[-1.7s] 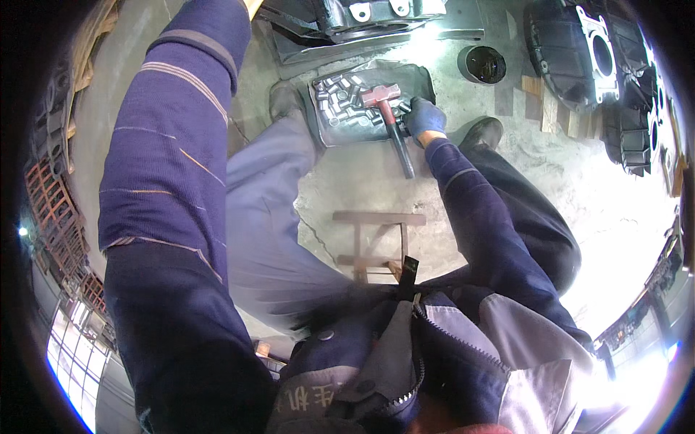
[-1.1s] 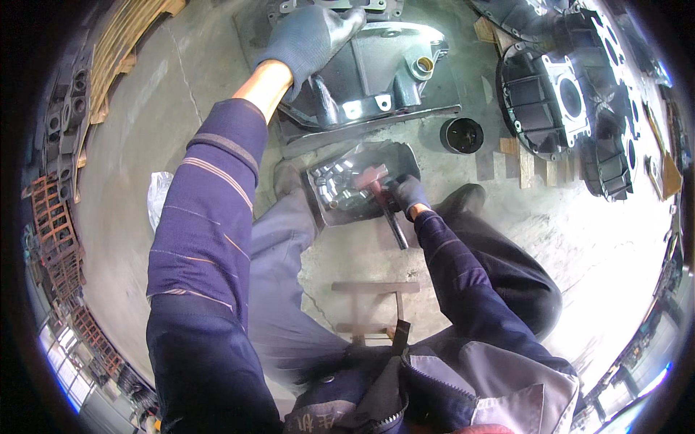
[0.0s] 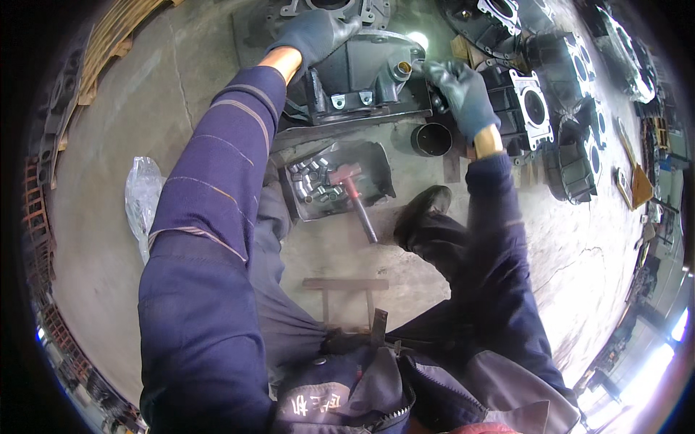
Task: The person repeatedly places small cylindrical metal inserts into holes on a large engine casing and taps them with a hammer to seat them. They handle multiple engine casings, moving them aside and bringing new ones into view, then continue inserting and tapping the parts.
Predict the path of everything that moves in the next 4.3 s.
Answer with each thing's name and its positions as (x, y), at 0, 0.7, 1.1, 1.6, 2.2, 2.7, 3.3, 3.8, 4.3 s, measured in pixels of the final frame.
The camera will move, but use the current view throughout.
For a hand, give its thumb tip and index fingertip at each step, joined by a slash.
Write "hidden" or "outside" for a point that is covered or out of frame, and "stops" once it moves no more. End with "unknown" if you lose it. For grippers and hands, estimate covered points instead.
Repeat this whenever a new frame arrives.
red-headed hammer with black grip: (353, 192) (353, 192) (356, 186) (653, 100) (633, 84) (631, 70) (591, 80) (641, 75) (635, 50)
gray bell-shaped engine casing: (353, 74) (344, 90) (351, 73) (354, 73) stops
right hand: (432, 63)/(426, 63) (371, 203)/(384, 203) (352, 209)/(347, 216) (609, 127)/(599, 109) (561, 89)/(551, 92) (563, 73)/(560, 67) (515, 90)/(515, 85) (571, 70)/(569, 57) (591, 58)/(575, 48)

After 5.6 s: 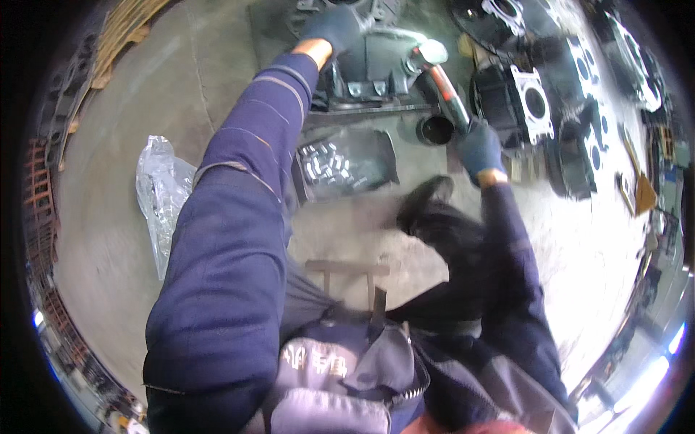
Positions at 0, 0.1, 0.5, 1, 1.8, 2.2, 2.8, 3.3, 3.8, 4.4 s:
red-headed hammer with black grip: (443, 82) (442, 71) (524, 65) (405, 151) (427, 139) (370, 172) (373, 185) stops
steel driver punch: (417, 60) (417, 60) (417, 60) (417, 60) (417, 60) (417, 60) (423, 63) (387, 156) hidden hidden
gray bell-shaped engine casing: (368, 67) (368, 65) (368, 69) (368, 68) (367, 72) (366, 71) (365, 72) (366, 71) (363, 89) (361, 82)
left hand: (374, 17)/(365, 12) (366, 16)/(351, 17) (367, 20)/(351, 19) (367, 20)/(349, 24) (369, 23)/(352, 25) (365, 19)/(346, 27) (367, 19)/(348, 29) (364, 21)/(346, 30) (364, 46)/(353, 43) (371, 69)/(353, 61)
right hand: (457, 126)/(468, 120) (467, 119)/(474, 115) (480, 92)/(485, 96) (388, 199)/(393, 202) (404, 186)/(407, 194) (360, 199)/(361, 206) (418, 62)/(428, 55) (379, 160)/(379, 157) (363, 135)/(369, 130) (360, 125)/(367, 107)

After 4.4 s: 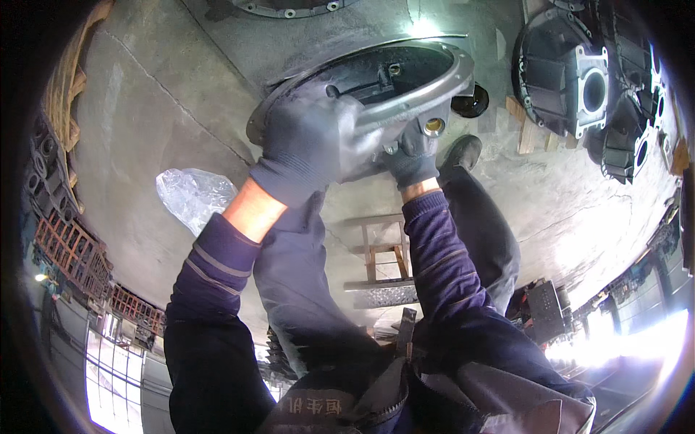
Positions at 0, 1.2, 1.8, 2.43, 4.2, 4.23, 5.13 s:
gray bell-shaped engine casing: (367, 106) (481, 290) (590, 237) (600, 120) (574, 80) stops
gray bell-shaped engine casing: (288, 5) (288, 5) (288, 5) (288, 5) (288, 5) (288, 5) outside
left hand: (378, 131)/(349, 116) (515, 408)/(513, 406) (603, 331)/(613, 314) (433, 274)/(411, 253) (411, 218)/(398, 195) (397, 193)/(383, 174) (236, 65)/(229, 58)
right hand: (375, 140)/(380, 113) (502, 267)/(498, 243) (576, 252)/(572, 234) (616, 132)/(612, 135) (485, 63)/(482, 46) (460, 44)/(460, 29) outside

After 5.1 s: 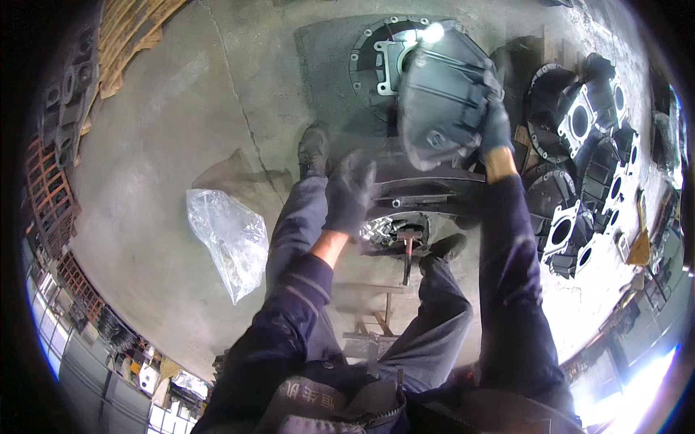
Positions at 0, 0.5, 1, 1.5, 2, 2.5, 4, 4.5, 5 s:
gray bell-shaped engine casing: (447, 98) (492, 273) (458, 240) (431, 213) (421, 203) (428, 211) (424, 294) stops
left hand: (373, 167)/(363, 153) (495, 295)/(478, 287) (472, 238)/(444, 223) (436, 202)/(419, 195) (421, 162)/(398, 154) (422, 181)/(401, 176) (436, 312)/(447, 298) (433, 306)/(442, 294) (439, 320)/(451, 316)
right hand: (488, 95)/(470, 97) (515, 267)/(503, 248) (449, 238)/(459, 217) (450, 220)/(439, 196) (431, 224)/(428, 221) (389, 210)/(389, 204) (440, 311)/(452, 302) (432, 302)/(447, 294) (453, 319)/(449, 303)

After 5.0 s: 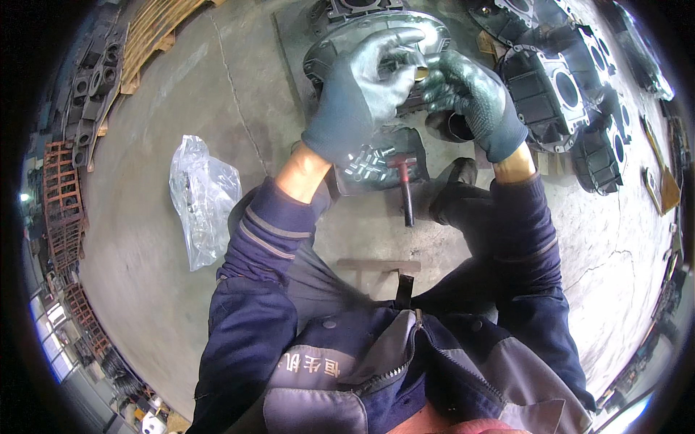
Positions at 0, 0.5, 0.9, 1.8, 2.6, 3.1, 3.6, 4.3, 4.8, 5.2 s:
gray bell-shaped engine casing: (375, 52) (375, 52) (375, 52) (375, 52) (377, 73) (367, 95) (370, 87) (376, 76) (383, 52) (374, 60)
small cylindrical brass-lined metal insert: (420, 74) (433, 61) (430, 62) (426, 75) (473, 114) (462, 127) (459, 127) (470, 112) (378, 43) (356, 49)
left hand: (413, 66)/(419, 38) (406, 67)/(407, 36) (409, 72)/(407, 48) (418, 70)/(415, 56) (327, 19)/(318, 28) (304, 24)/(303, 22) unknown
right hand: (443, 72)/(427, 67) (433, 77)/(427, 62) (430, 80)/(423, 66) (427, 90)/(427, 64) (467, 118)/(476, 112) (463, 125)/(470, 125) (461, 128)/(465, 126) (469, 112)/(475, 107) (387, 48)/(391, 33) (358, 54)/(367, 41)

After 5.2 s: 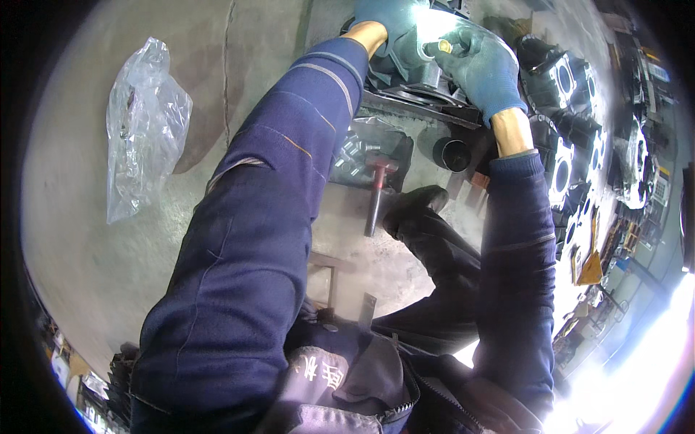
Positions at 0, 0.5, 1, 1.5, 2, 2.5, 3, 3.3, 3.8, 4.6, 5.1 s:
red-headed hammer with black grip: (377, 188) (377, 188) (377, 188) (377, 188) (372, 179) (437, 160) (473, 71) (505, 68) (514, 71) (342, 165) (338, 173)
gray bell-shaped engine casing: (429, 60) (436, 59) (437, 59) (439, 59) (436, 58) (439, 57) (438, 57) (439, 58) (438, 57) (397, 83) (438, 60)
left hand: outside/(406, 9) outside/(405, 8) outside/(405, 8) outside/(401, 5) outside/(385, 1) outside/(398, 3) outside/(403, 2) outside/(404, 3) outside/(401, 3) outside outside/(380, 0)
right hand: (435, 51)/(448, 43) (435, 50)/(443, 44) (431, 51)/(444, 45) (434, 101)/(452, 89) (357, 201)/(355, 206) (416, 196)/(412, 193) (462, 126)/(476, 122) (483, 128)/(491, 130) (488, 128)/(495, 127) (345, 186)/(341, 190) (356, 158)/(364, 148)

